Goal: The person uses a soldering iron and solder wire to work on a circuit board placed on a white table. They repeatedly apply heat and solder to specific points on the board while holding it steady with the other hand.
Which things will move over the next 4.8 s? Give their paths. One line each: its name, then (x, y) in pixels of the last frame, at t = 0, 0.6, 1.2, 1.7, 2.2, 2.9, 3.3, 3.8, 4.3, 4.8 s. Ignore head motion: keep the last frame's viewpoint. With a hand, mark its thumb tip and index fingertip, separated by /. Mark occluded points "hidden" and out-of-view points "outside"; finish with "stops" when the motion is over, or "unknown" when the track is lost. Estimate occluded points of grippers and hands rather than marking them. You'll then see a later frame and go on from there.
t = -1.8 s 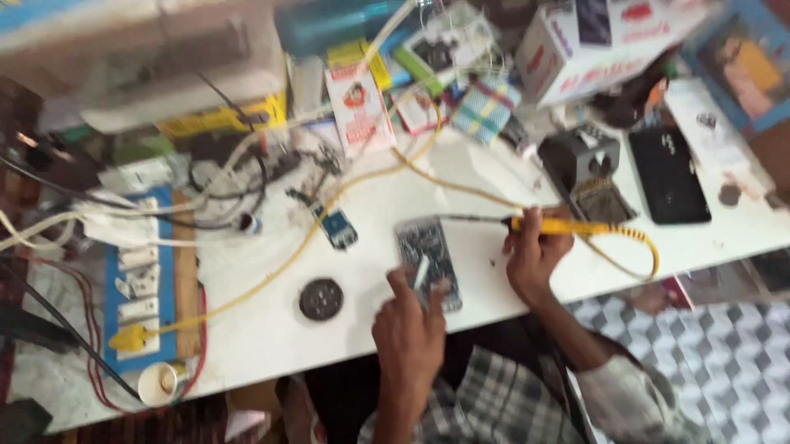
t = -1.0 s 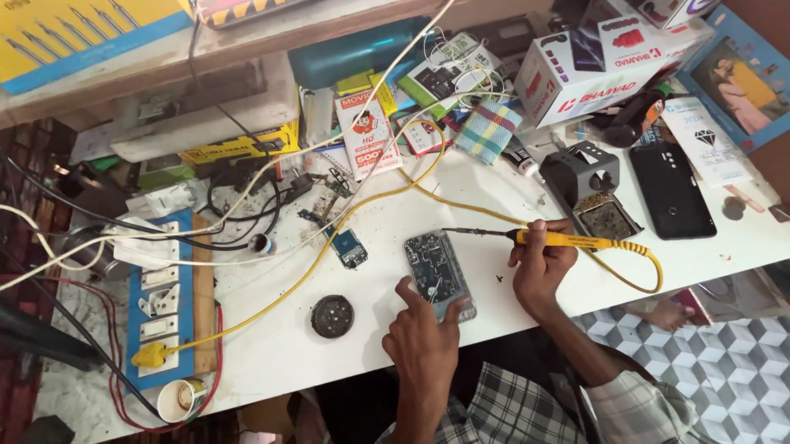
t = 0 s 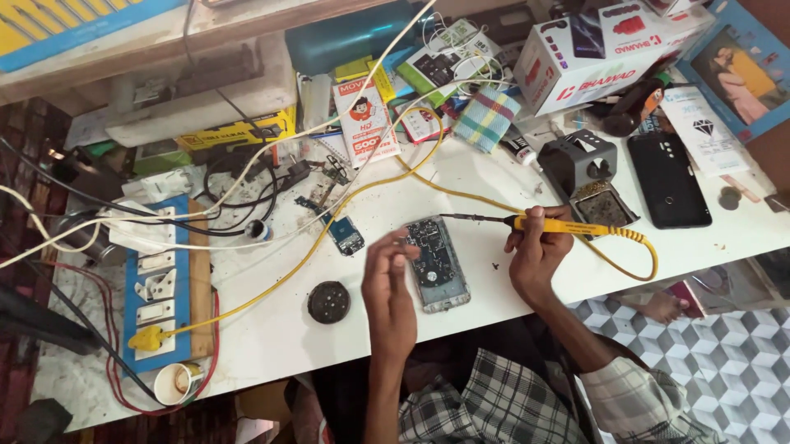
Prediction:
yellow soldering iron: (543, 224) (527, 236) (522, 250) (525, 256) (525, 258) (540, 261) (542, 264) (552, 269) (554, 266) (561, 264)
thin metal tweezers: (400, 242) (390, 246) (383, 266) (387, 262) (384, 265) (395, 277) (400, 285) (405, 290) (402, 290) (400, 286)
left hand: (399, 255)/(414, 244) (388, 247)/(401, 247) (390, 270)/(400, 252) (386, 265)/(394, 246) (383, 268)/(391, 249) (395, 277)/(415, 270) (401, 285)/(416, 272) (407, 289)/(422, 283) stops
right hand: (539, 209)/(535, 218) (524, 220)/(522, 228) (514, 235)/(511, 244) (518, 241)/(514, 250) (517, 243)/(515, 252) (534, 246)/(532, 253) (535, 250)/(532, 258) (546, 254)/(539, 265) (546, 250)/(541, 262) (552, 252)/(547, 256)

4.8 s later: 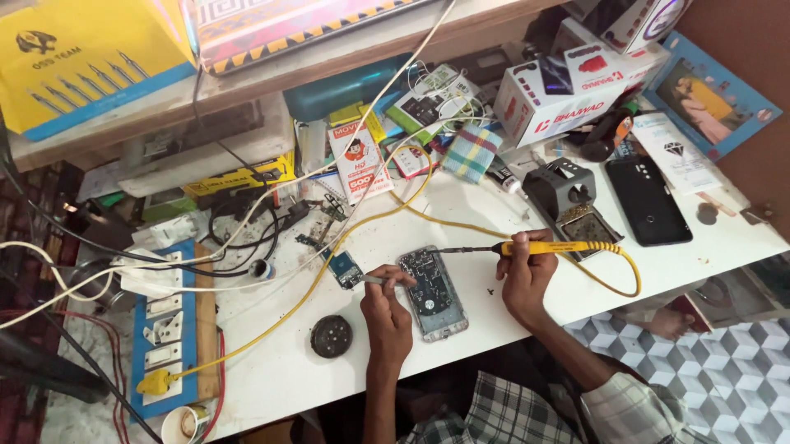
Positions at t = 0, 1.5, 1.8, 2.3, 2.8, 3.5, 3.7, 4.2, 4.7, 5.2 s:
yellow soldering iron: (531, 248) (546, 239) (542, 246) (544, 257) (542, 265) (548, 267) (550, 267) (554, 264) (557, 269) (557, 270)
thin metal tweezers: (380, 280) (394, 279) (394, 280) (400, 291) (405, 300) (411, 302) (414, 302) stops
left hand: (390, 285)/(398, 275) (399, 279)/(406, 264) (398, 281)/(404, 267) (405, 292)/(410, 283) (408, 302)/(414, 298) (415, 308)/(423, 300) (416, 311)/(423, 298) (418, 309)/(423, 297) (420, 313)/(425, 304) (420, 318)/(424, 304)
right hand: (521, 236)/(518, 242) (537, 233)/(529, 228) (536, 236)/(530, 239) (539, 250)/(532, 247) (537, 256)/(530, 259) (542, 258)/(533, 264) (543, 255)/(533, 262) (547, 254)/(539, 258) (551, 258)/(542, 263) (552, 258)/(543, 264)

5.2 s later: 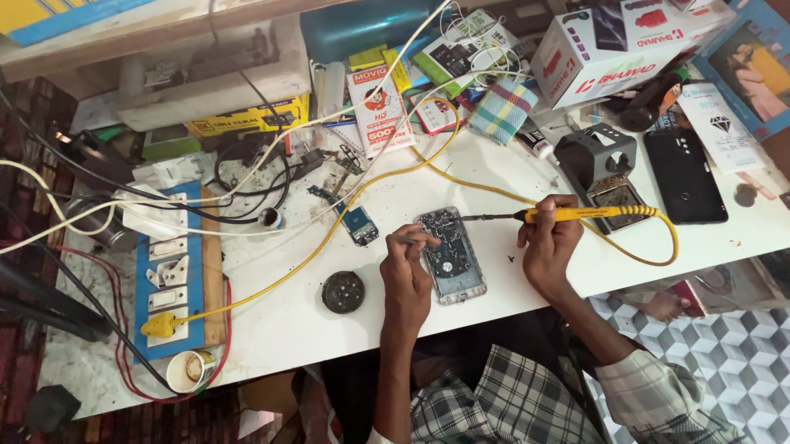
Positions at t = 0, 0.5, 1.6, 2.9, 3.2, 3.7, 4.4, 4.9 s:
yellow soldering iron: (554, 215) (553, 217) (560, 220) (556, 229) (551, 229) (553, 232) stops
right hand: (551, 201)/(541, 208) (549, 205)/(541, 210) (554, 206)/(544, 213) (550, 217)/(540, 223) (545, 217)/(537, 224) (549, 219)/(539, 226) stops

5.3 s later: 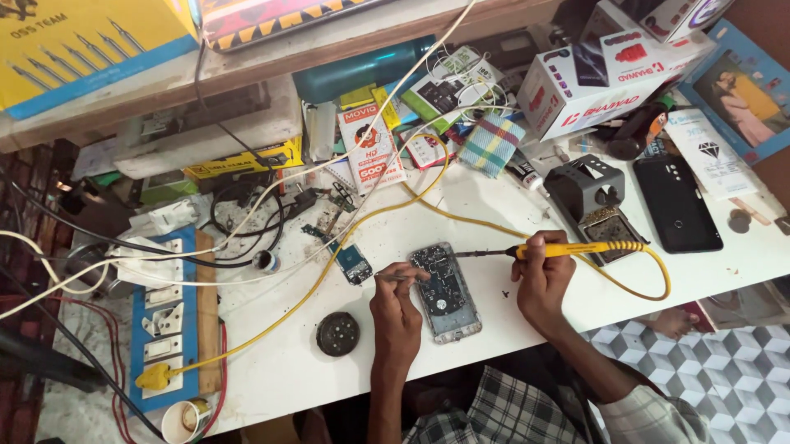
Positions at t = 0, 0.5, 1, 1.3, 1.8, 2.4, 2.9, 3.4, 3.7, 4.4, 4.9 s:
right hand: (539, 238)/(529, 245) (543, 239)/(534, 246) (543, 240)/(535, 245) (542, 238)/(534, 245) (547, 239)/(537, 247) (551, 241)/(542, 251) (547, 240)/(539, 247) (556, 243)/(546, 252) (555, 241)/(546, 249) (550, 248)/(540, 255) (543, 241)/(535, 248)

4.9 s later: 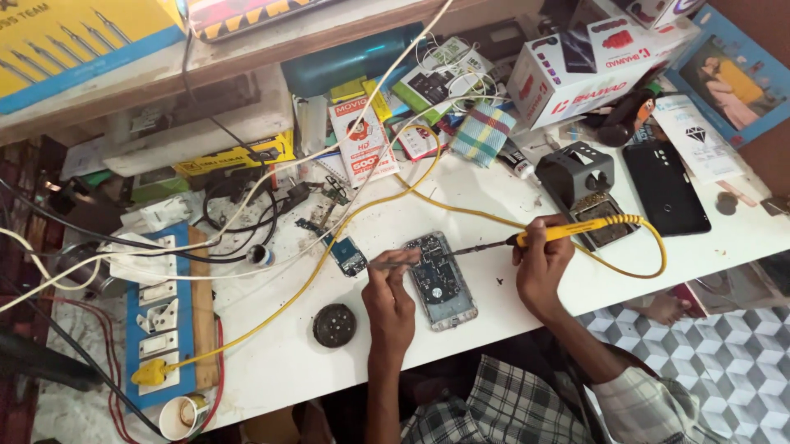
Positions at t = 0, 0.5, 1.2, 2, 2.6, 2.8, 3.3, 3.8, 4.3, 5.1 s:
yellow soldering iron: (544, 234) (540, 229) (527, 243) (542, 249) (544, 252) (540, 258) (522, 267) (510, 272) (514, 277) (506, 277)
thin metal tweezers: (394, 264) (387, 253) (385, 260) (386, 261) (394, 270) (391, 275) (383, 282) (376, 280) (375, 286) (374, 288)
left hand: (395, 271)/(402, 254) (390, 254)/(398, 247) (388, 262)/(396, 259) (394, 264)/(399, 259) (400, 271)/(405, 270) (397, 277)/(401, 274) (387, 284)/(391, 281) (382, 283)/(384, 282) (379, 288)/(383, 283) (383, 290)/(384, 287)
right hand: (540, 221)/(532, 229) (533, 217)/(525, 225) (522, 229)/(515, 238) (536, 236)/(531, 240) (540, 241)/(541, 238) (535, 246)/(532, 244) (516, 257)/(512, 260) (497, 262)/(496, 264) (508, 266)/(502, 269) (498, 268)/(498, 271)

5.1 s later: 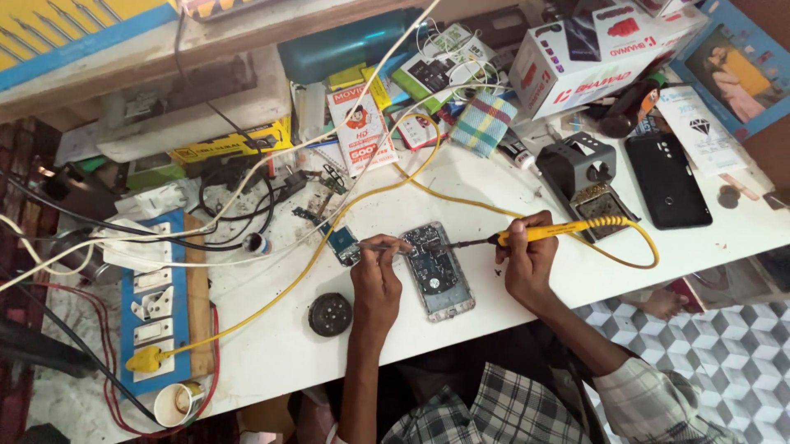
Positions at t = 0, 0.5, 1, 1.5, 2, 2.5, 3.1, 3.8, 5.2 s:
yellow soldering iron: (527, 234) (531, 237) (532, 239) (534, 241) (533, 242) (531, 243) (531, 248) (546, 245) (553, 249)
thin metal tweezers: (381, 247) (380, 247) (376, 247) (376, 247) (374, 250) (375, 249) (377, 252) (395, 260) (389, 244)
left hand: (391, 248)/(392, 245) (390, 249)/(391, 247) (390, 248)/(391, 247) (390, 248)/(390, 245) (389, 250)/(390, 248) (390, 251)/(389, 248) (389, 253)/(390, 252) (403, 260)/(404, 248) (393, 249)/(402, 234)
right hand: (519, 224)/(517, 230) (525, 225)/(522, 232) (525, 226)/(523, 232) (529, 228)/(525, 235) (529, 232)/(525, 236) (524, 231)/(522, 237) (527, 235)/(524, 240) (544, 231)/(534, 236) (549, 238)/(543, 236)

